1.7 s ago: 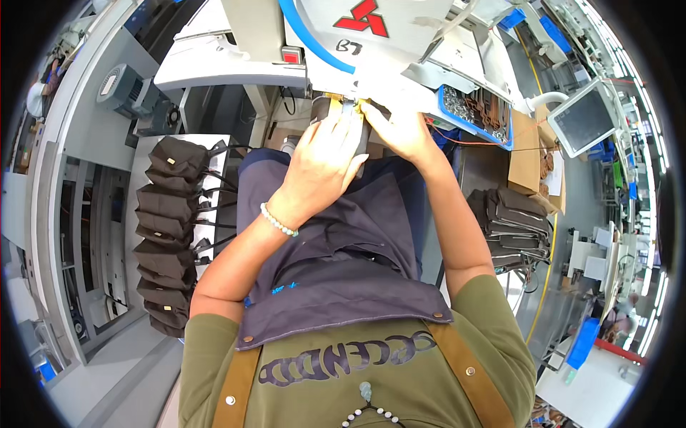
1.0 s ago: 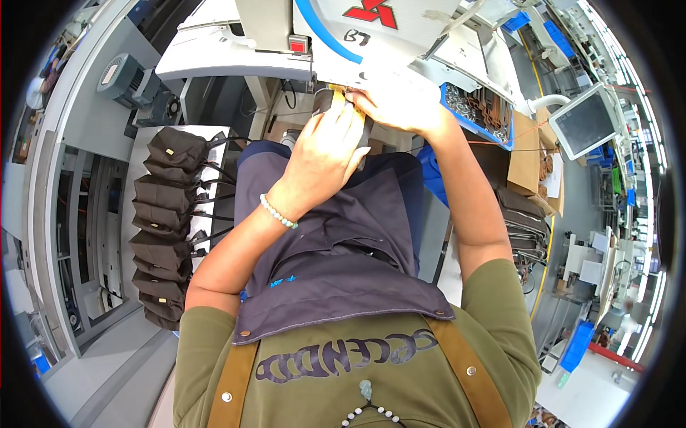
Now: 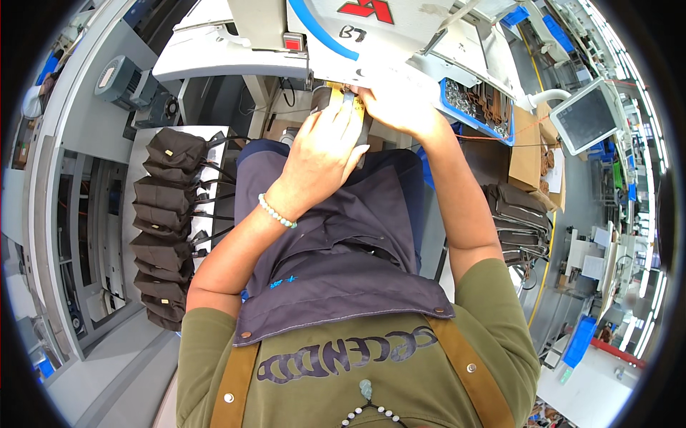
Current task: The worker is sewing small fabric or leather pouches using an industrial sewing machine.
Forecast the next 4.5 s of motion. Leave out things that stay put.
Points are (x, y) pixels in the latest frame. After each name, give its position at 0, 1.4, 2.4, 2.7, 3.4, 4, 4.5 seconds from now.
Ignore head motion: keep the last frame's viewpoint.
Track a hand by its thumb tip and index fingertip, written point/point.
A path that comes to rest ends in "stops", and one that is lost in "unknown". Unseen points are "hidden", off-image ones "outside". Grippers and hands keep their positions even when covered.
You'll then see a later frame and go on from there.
left hand: (364, 152)/(357, 116) (362, 151)/(359, 108) (364, 154)/(361, 115) (362, 150)/(365, 115) (315, 133)/(314, 111) (316, 109)/(329, 94) (353, 125)/(363, 110)
right hand: (356, 89)/(353, 80) (370, 99)/(355, 84) (371, 100)/(356, 82) (370, 100)/(354, 81) (360, 77)/(354, 72) (493, 60)/(470, 25) (466, 91)/(447, 60)

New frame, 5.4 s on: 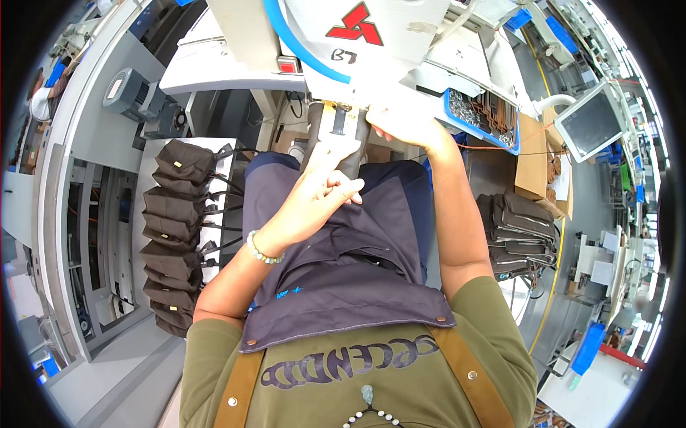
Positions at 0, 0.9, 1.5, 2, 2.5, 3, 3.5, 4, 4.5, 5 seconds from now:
dark brown zip pouch: (338, 150) (338, 150) (338, 150) (344, 152) (342, 166) (295, 203) (294, 214) (317, 185) (305, 193) (307, 195)
thread trimming tool with orange cord: hidden hidden hidden hidden hidden hidden hidden (365, 180) (330, 174) (334, 172)
left hand: (358, 185)/(357, 149) (383, 177)/(382, 145) (353, 184)/(363, 153) (323, 101)/(322, 97) (323, 116)/(320, 122) (271, 175)/(266, 182) (300, 187)/(297, 164) (319, 151)/(320, 145) (300, 160)/(299, 154) (303, 161)/(304, 159)
right hand: (373, 121)/(363, 115) (370, 95)/(369, 105) (397, 104)/(384, 95) (379, 110)/(373, 104) (373, 136)/(367, 130) (392, 108)/(395, 96) (384, 125)/(378, 112) (343, 153)/(340, 155) (307, 157)/(298, 147) (302, 158)/(295, 148)

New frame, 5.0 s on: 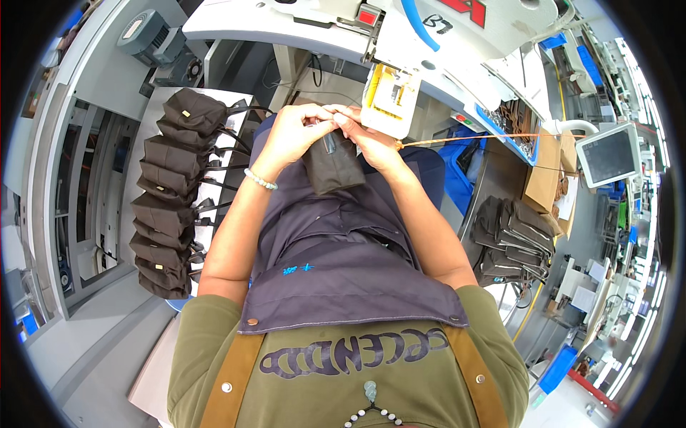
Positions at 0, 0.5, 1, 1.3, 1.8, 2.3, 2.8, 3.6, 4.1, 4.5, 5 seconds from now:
dark brown zip pouch: (333, 160) (329, 167) (326, 173) (336, 176) (359, 195) (366, 195) (400, 234) (106, 147) (179, 119) (174, 119) (176, 114)
thread trimming tool with orange cord: (381, 139) (440, 95) (445, 83) (447, 91) stops
left hand: (334, 124)/(334, 123) (313, 156)/(322, 130) (304, 162)/(304, 127) (314, 161)/(314, 123) (344, 183)/(337, 122) (353, 186)/(349, 131) (360, 202)/(377, 152) (136, 135)/(126, 138) (202, 128)/(191, 137) (201, 123)/(193, 134) (220, 105)/(185, 103)
right hand: (334, 122)/(327, 110) (424, 94)/(420, 80) (441, 81)/(440, 71) (373, 135)/(366, 120) (349, 146)/(347, 155) (356, 147)/(348, 152) (488, 243)/(470, 241) (377, 181)/(360, 181) (373, 192)/(362, 195) (357, 203)/(347, 206) (361, 208)/(353, 210)

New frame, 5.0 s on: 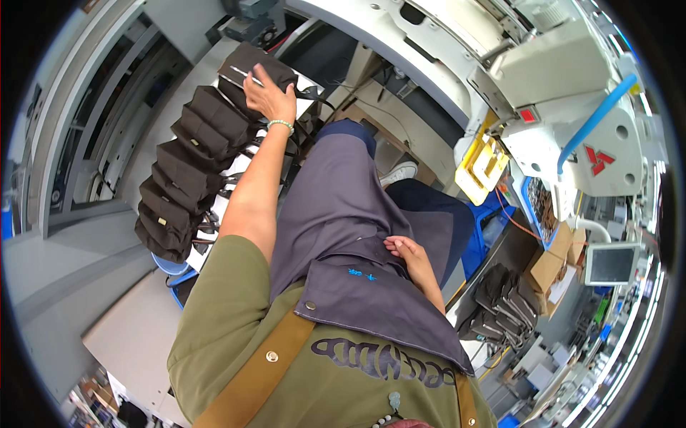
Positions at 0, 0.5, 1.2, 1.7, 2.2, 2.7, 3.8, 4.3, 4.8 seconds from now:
dark brown zip pouch: hidden (536, 293) (526, 300) (504, 280) (416, 280) (414, 265) (374, 274) (363, 259) (469, 270)
left hand: (292, 85)/(260, 68) (270, 99)/(277, 83) (324, 119)/(331, 109) (448, 260)/(469, 257) (425, 232)/(417, 228) (420, 179)/(391, 181) (409, 296)/(407, 271) (411, 255)/(397, 234) (440, 212)/(436, 219)
right hand: (399, 241)/(389, 240) (397, 242)/(391, 239) (525, 305)/(521, 313) (495, 272)/(490, 281) (406, 244)/(400, 248) (394, 261)/(391, 250) (326, 268)/(315, 245) (330, 248)/(324, 228) (460, 227)/(453, 231)

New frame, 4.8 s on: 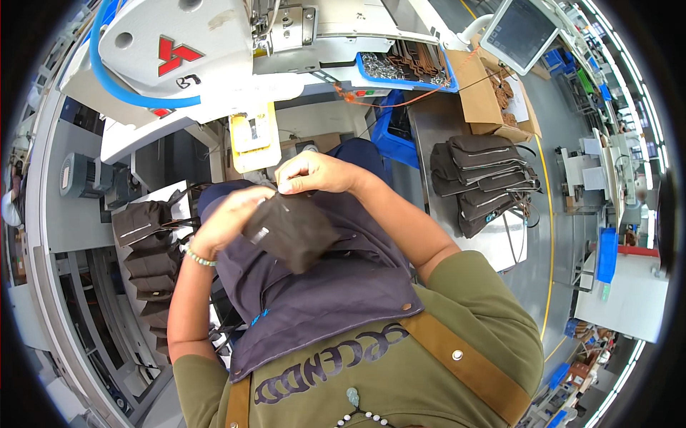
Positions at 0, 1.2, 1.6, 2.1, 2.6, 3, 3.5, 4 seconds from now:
dark brown zip pouch: (292, 230) (258, 243) (263, 250) (263, 245) (266, 252) stops
dark leather strip: hidden hidden hidden (409, 74) (391, 90) (312, 219) (309, 158) (282, 168)
small metal ring: hidden hidden hidden hidden (390, 62) (280, 189) (264, 193) (258, 191)
left hand: (264, 199)/(276, 203) (239, 203)/(225, 218) (244, 201)/(244, 225) (248, 198)/(248, 219) (262, 196)/(269, 206) (278, 192)/(284, 195) (257, 192)/(268, 197) (249, 188)/(263, 197)
right hand: (283, 194)/(292, 198) (347, 114)/(345, 116) (377, 61)/(386, 64) (419, 52)/(422, 49) (389, 63)/(386, 64) (287, 187)/(282, 187) (324, 134)/(318, 130) (301, 146)/(297, 143)

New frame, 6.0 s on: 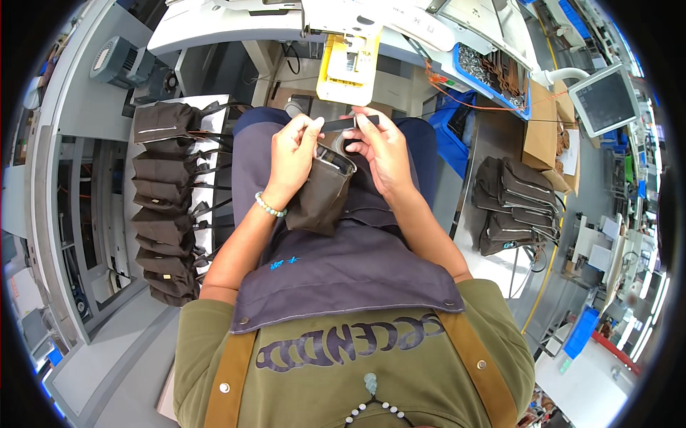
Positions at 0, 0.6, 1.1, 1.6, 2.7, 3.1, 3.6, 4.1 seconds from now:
dark brown zip pouch: (319, 193) (315, 189) (317, 198) (326, 188) (327, 179) (327, 183) (386, 193) (395, 207)
dark leather strip: (349, 123) (443, 2) (351, 52) (350, 53) (353, 57) stops
left hand: (319, 122)/(320, 138) (318, 120)/(324, 129) (337, 135)/(340, 99) (353, 122)/(339, 94) (349, 114)/(337, 105) (323, 115)/(323, 113) (361, 185)/(377, 193) (365, 214)/(397, 196)
right hand: (360, 121)/(356, 112) (439, 12)/(430, 6) (380, 20)/(374, 12) (374, 37)/(368, 31) (377, 80)/(363, 65) (380, 135)/(356, 121) (367, 145)/(376, 147) (351, 165)/(366, 166)

